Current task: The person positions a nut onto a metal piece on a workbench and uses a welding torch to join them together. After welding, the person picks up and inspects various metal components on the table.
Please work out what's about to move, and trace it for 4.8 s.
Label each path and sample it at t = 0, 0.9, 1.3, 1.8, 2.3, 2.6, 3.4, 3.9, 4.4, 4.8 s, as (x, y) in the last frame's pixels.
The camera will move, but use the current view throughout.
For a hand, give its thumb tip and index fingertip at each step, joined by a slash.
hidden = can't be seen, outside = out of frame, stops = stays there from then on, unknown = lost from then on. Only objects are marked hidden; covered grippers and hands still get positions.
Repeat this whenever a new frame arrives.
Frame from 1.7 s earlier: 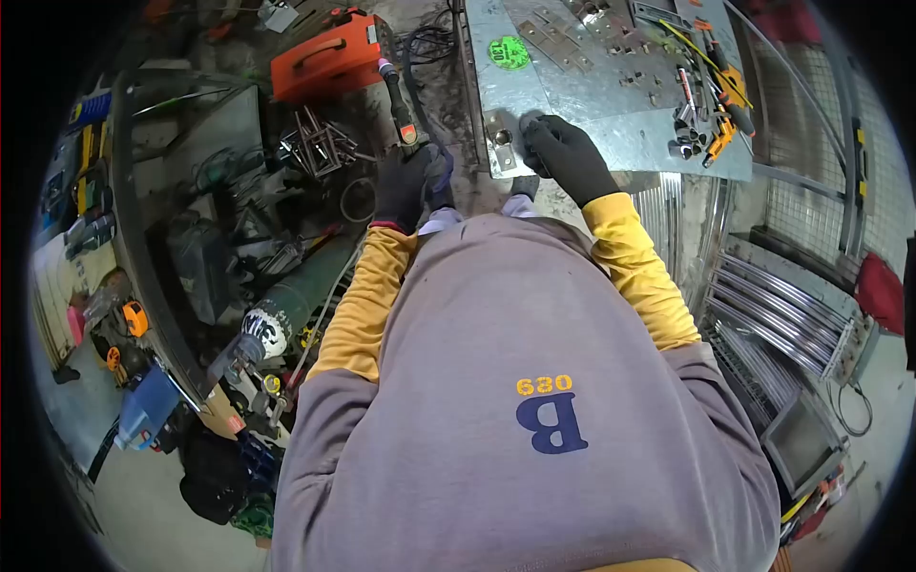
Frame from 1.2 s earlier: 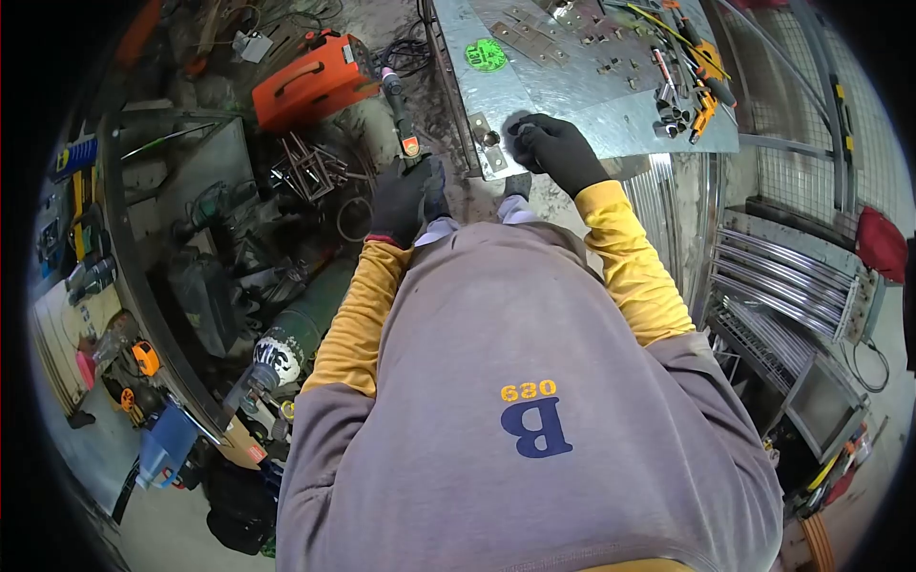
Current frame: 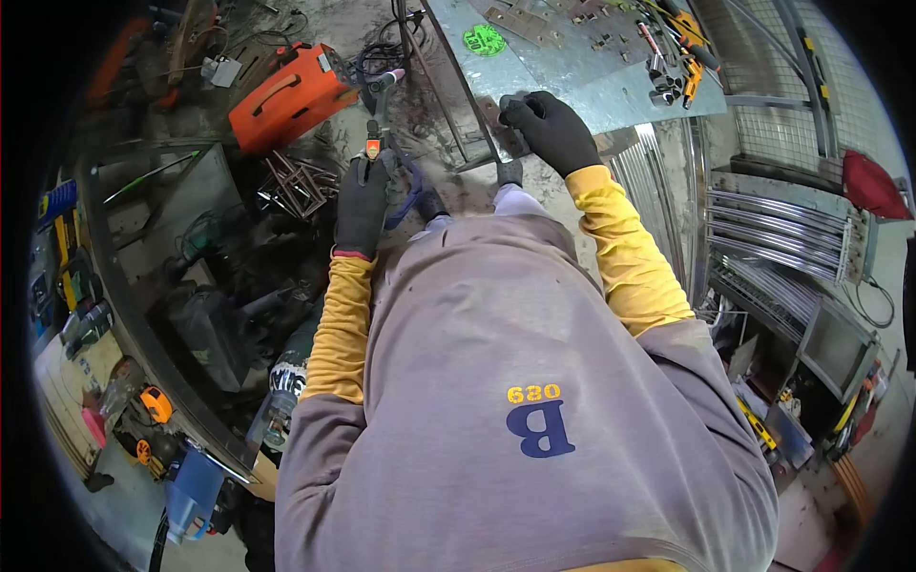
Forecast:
TIG welding torch with pink nozzle: (376, 126) (387, 134) (387, 129) (402, 142) (428, 155) stops
left hand: (382, 159)/(386, 164) (390, 174)/(393, 159) (386, 170)/(382, 152) (384, 168)/(386, 149) (412, 189)/(416, 182) (407, 183)/(412, 176) (414, 188)/(407, 158) (421, 188)/(419, 153) (412, 183)/(412, 180) (416, 188)/(419, 172)
right hand: (508, 104)/(517, 112) (502, 111)/(523, 109) (503, 109)/(524, 107) (503, 110)/(523, 106) (502, 114)/(524, 106) (501, 114)/(523, 107) (500, 113)/(523, 104) (503, 116)/(523, 107) (500, 113)/(522, 107) (513, 132)/(512, 126)

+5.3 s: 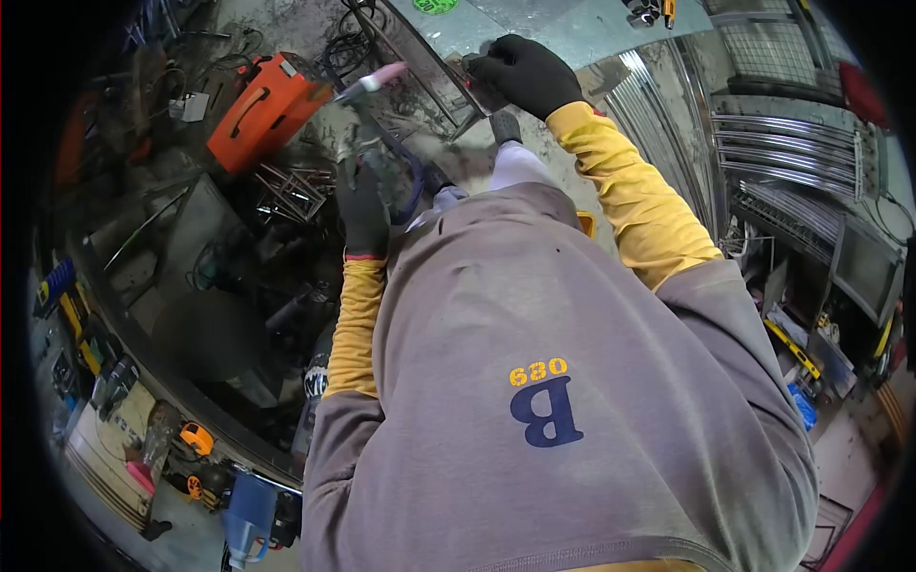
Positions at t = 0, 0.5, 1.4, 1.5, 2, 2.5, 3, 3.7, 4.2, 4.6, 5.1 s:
TIG welding torch with pink nozzle: (351, 129) (325, 158) (350, 168) (351, 165) (355, 155) (357, 155) (349, 133) (415, 47) (414, 44) (399, 55) (410, 43)
flat metal plate with holes: (479, 86) (479, 86) (506, 31) outside outside outside stops
short round metal sleeve nut: (477, 80) (476, 72) (515, 17) outside outside outside hidden hidden hidden hidden hidden
flat metal plate with holes: hidden hidden hidden hidden outside outside outside (478, 77) (473, 72) (479, 70) (475, 88)
short round metal sleeve nut: hidden hidden hidden hidden hidden hidden hidden hidden (644, 24) (620, 31) (499, 68)
left hand: (365, 164)/(373, 151) (341, 171)/(358, 167) (368, 163)/(382, 171) (368, 163)/(381, 170) (379, 155)/(394, 162) (376, 154)/(389, 160) (391, 135)/(390, 138) (450, 65)/(438, 69) (444, 66)/(432, 66) (440, 68)/(430, 70) (444, 60)/(434, 66)
right hand: (471, 65)/(493, 57) (559, 60)/(546, 54) (518, 19)/(506, 1) outside outside outside outside (559, 49)/(555, 33) (627, 24)/(648, 33) (621, 37)/(626, 26) (502, 84)/(493, 50)

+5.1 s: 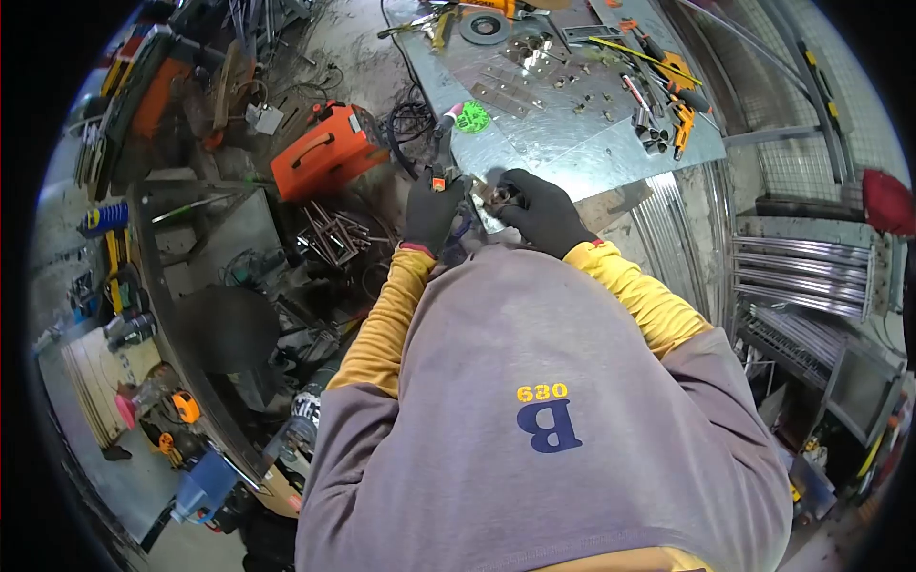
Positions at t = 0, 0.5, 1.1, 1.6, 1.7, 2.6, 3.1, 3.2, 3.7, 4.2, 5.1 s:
TIG welding torch with pink nozzle: (441, 157) (395, 184) (379, 222) (380, 226) (382, 226) (393, 223) (392, 224) (392, 223) (390, 223) (385, 219) (415, 235)
short round metal sleeve nut: (502, 196) (484, 204) (485, 205) (490, 208) (486, 206) (480, 199) stops
left hand: (463, 179)/(456, 181) (420, 201)/(419, 200) (395, 241)/(394, 241) (397, 244)/(397, 244) (400, 244)/(399, 245) (411, 240)/(410, 240) (410, 241)/(409, 242) (410, 241)/(409, 241) (408, 240)/(409, 239) (406, 235)/(404, 236) (453, 241)/(447, 240)
right hand: (500, 212)/(502, 178) (487, 216)/(500, 191) (489, 215)/(502, 192) (501, 215)/(508, 189) (498, 212)/(496, 177) (490, 205)/(483, 179) (489, 206)/(483, 180) (489, 206)/(483, 180) (502, 194)/(491, 172) (505, 185)/(496, 169) (503, 185)/(490, 174)

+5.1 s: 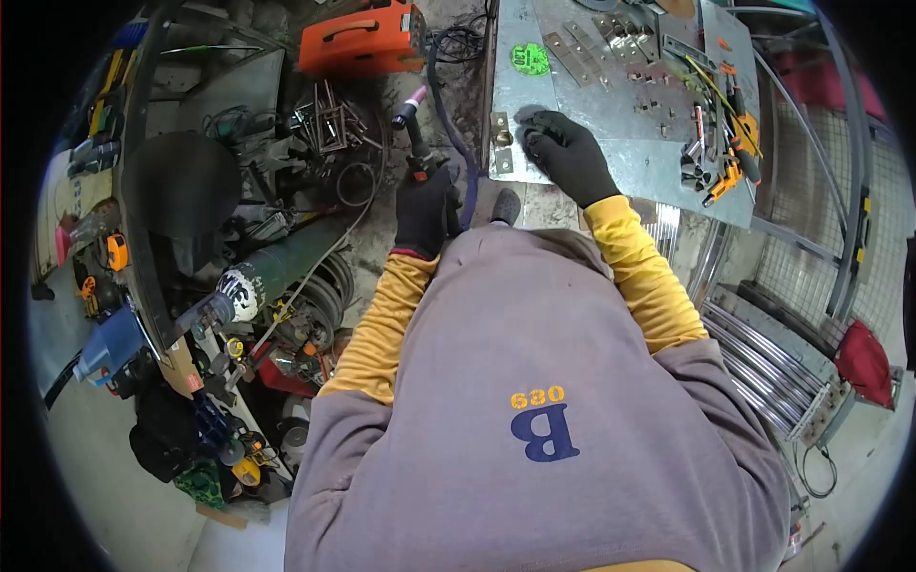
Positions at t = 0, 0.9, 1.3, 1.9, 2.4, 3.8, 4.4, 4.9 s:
TIG welding torch with pink nozzle: (415, 146) (454, 121) (455, 119) (456, 120) (447, 128) (454, 128) stops
left hand: (452, 169)/(446, 166) (487, 140)/(485, 138) (486, 139)/(486, 137) (486, 139)/(484, 138) (472, 146)/(472, 147) (482, 146)/(481, 144) stops
right hand: (532, 138)/(523, 120) (509, 152)/(511, 130) stops

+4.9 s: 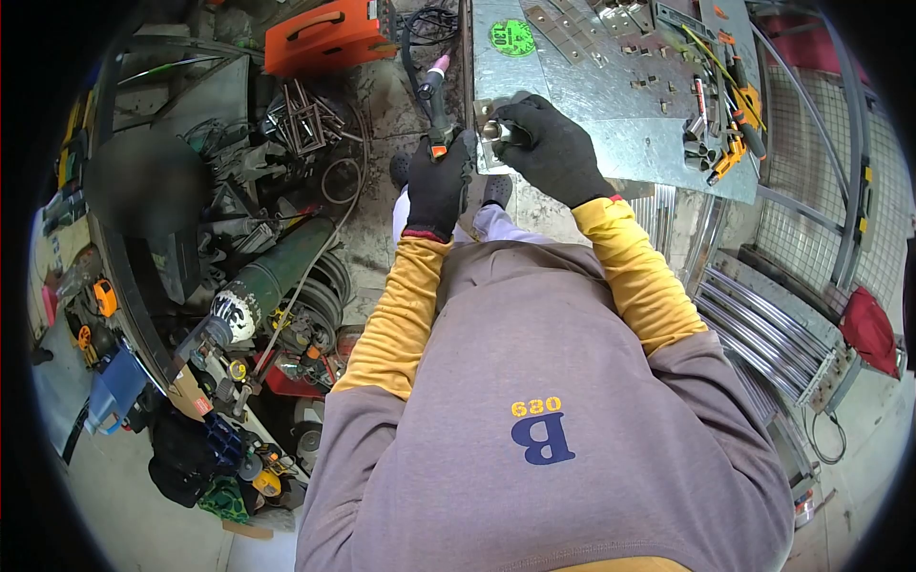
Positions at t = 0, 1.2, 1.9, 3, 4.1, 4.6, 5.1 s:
TIG welding torch with pink nozzle: (435, 120) (431, 122) (436, 117) (438, 118) (442, 117) (381, 118) (360, 140)
left hand: (467, 137)/(466, 137) (460, 140)/(461, 135) (463, 136)/(465, 136) (466, 132)/(467, 133) (469, 133)/(467, 137) (409, 145)/(397, 128) (346, 170)/(341, 132)
right hand: (501, 145)/(496, 117) (515, 137)/(502, 112) (510, 128)/(501, 111) (514, 119)/(504, 107) (494, 127)/(501, 111) stops

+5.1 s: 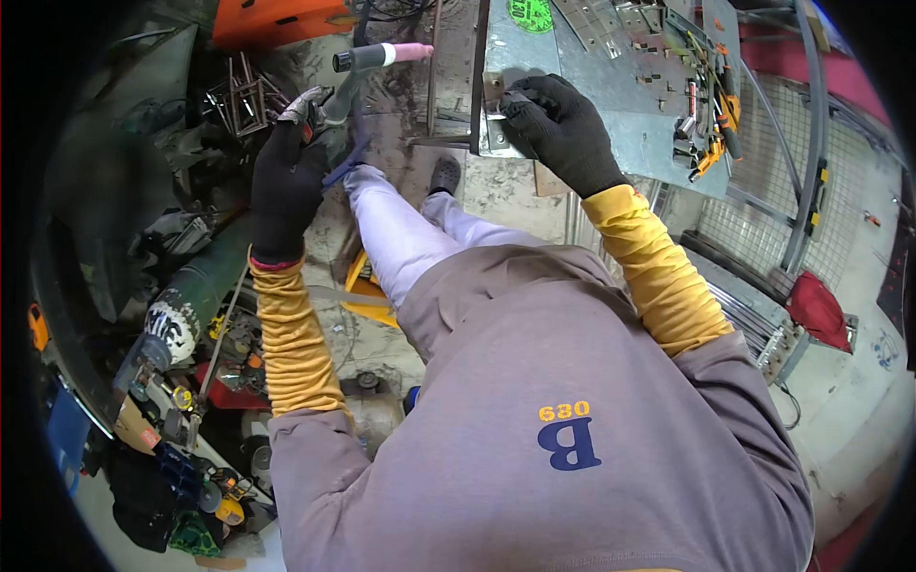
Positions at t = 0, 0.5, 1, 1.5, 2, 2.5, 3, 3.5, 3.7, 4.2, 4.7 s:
TIG welding torch with pink nozzle: (338, 106) (385, 112) (389, 115) (388, 112) (386, 113) (387, 112) (386, 113) (387, 107) (386, 106) (314, 88) (220, 182)
left hand: (316, 143)/(316, 94) (363, 149)/(371, 135) (366, 131)/(375, 112) (369, 129)/(375, 106) (367, 132)/(368, 110) (363, 135)/(374, 102) (368, 133)/(372, 111) (358, 132)/(362, 99) (360, 141)/(363, 108) (323, 127)/(322, 115) (257, 185)/(254, 158)
right hand: (507, 106)/(508, 98) (509, 108)/(511, 98) (507, 105)/(508, 96) (506, 104)/(508, 96) (505, 102)/(506, 92) (506, 108)/(507, 99) (504, 105)/(508, 94) (520, 128)/(512, 110) (507, 105)/(507, 99) (511, 101)/(509, 95) (555, 176)/(565, 128)

